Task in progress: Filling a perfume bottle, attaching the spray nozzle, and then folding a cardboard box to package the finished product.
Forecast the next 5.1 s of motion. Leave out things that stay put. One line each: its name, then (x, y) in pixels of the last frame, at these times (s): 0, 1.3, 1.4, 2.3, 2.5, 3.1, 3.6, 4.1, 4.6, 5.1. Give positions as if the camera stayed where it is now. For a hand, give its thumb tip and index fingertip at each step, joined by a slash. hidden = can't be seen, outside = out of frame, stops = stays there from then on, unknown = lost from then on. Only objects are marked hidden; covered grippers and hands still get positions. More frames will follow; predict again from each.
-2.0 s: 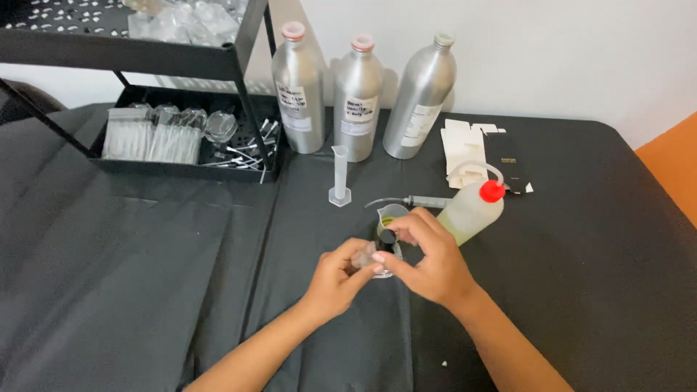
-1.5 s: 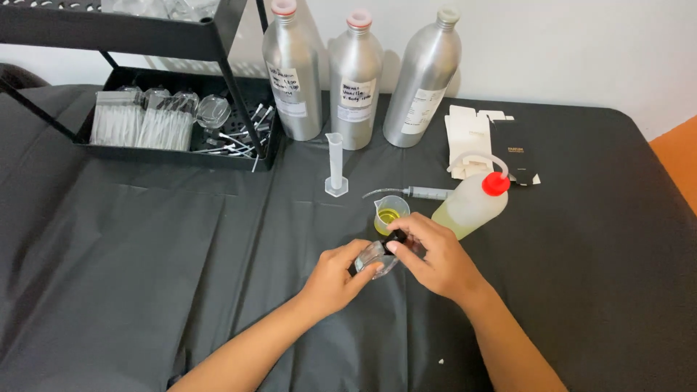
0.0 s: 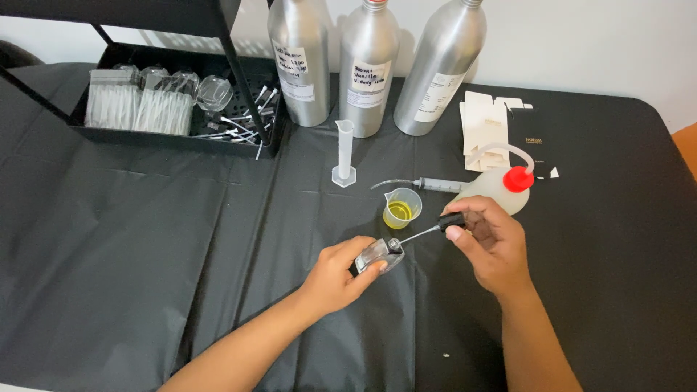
clear glass perfume bottle: (380, 256) (375, 252) (375, 251) (369, 241) (369, 239) (373, 243) (380, 255) stops
black spray nozzle with dip tube: (449, 222) (441, 258) (441, 258) hidden hidden (428, 261) (428, 261) hidden hidden hidden
small clear plastic beaker: (402, 208) (402, 208) (402, 208) (402, 208) (395, 209) (414, 225) (416, 228) (417, 233) (418, 236) (420, 238)
left hand: (380, 263)/(379, 251) (374, 255)/(371, 247) (375, 255)/(372, 247) (369, 249)/(367, 239) (371, 247)/(366, 239) (373, 249)/(369, 243) (382, 261)/(377, 255) stops
right hand: (452, 227)/(452, 209) (441, 263)/(442, 254) (440, 262)/(441, 252) (404, 229)/(434, 187) (391, 229)/(409, 199) (412, 245)/(418, 204) (419, 246)/(422, 210) (419, 251)/(422, 213) (418, 259)/(425, 218) (420, 260)/(427, 221)

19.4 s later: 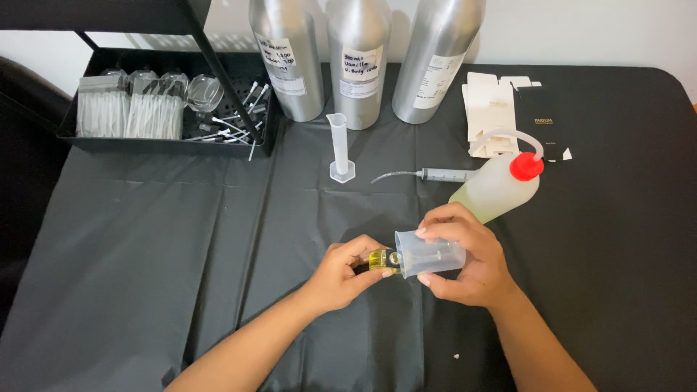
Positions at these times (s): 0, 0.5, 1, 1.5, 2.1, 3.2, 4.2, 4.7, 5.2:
clear glass perfume bottle: (384, 261) (383, 260) (382, 259) (382, 259) (373, 239) (378, 247) stops
black spray nozzle with dip tube: hidden hidden hidden hidden hidden (435, 260) (450, 242) (446, 198) (419, 209)
small clear plastic beaker: (430, 253) (427, 256) (427, 254) (426, 254) (414, 226) (378, 149) stops
left hand: (389, 269)/(386, 261) (389, 269)/(385, 261) (389, 269)/(384, 261) (386, 269)/(383, 260) (374, 249)/(369, 242) (377, 259)/(372, 250) stops
right hand: (416, 270)/(420, 236) (414, 272)/(415, 238) (413, 271)/(417, 236) (414, 271)/(416, 236) (410, 244)/(415, 202) (374, 169)/(392, 125) (449, 251)/(447, 233) (445, 200)/(440, 189) (421, 207)/(413, 204)

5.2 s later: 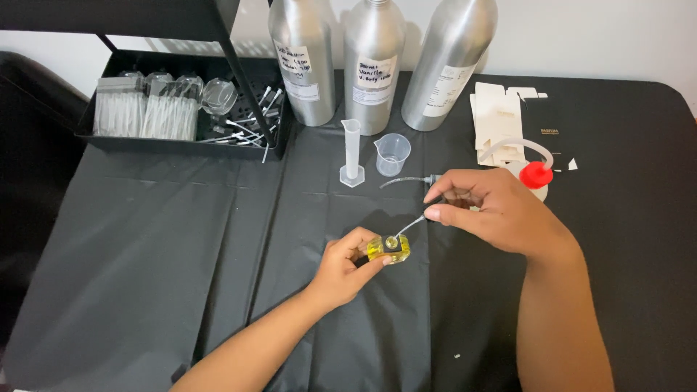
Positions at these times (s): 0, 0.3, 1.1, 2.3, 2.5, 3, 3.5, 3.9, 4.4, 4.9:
black spray nozzle with dip tube: (436, 210) (421, 216) (397, 236) (396, 232) (395, 237) (397, 247) (401, 253) (394, 246) (391, 248) (393, 239)
plastic squeeze bottle with red cap: (514, 187) (514, 187) (514, 187) (514, 187) (514, 187) (496, 194) (304, 152) (298, 143) (294, 144) (288, 145)
right hand: (436, 209)/(427, 206) (421, 224)/(413, 217) (396, 250)/(409, 247) (392, 246)/(402, 216) (482, 177)/(510, 138) (477, 208)/(521, 164) (291, 171)/(307, 108) (291, 156)/(309, 109) (290, 155)/(306, 104) (350, 186)/(358, 148)

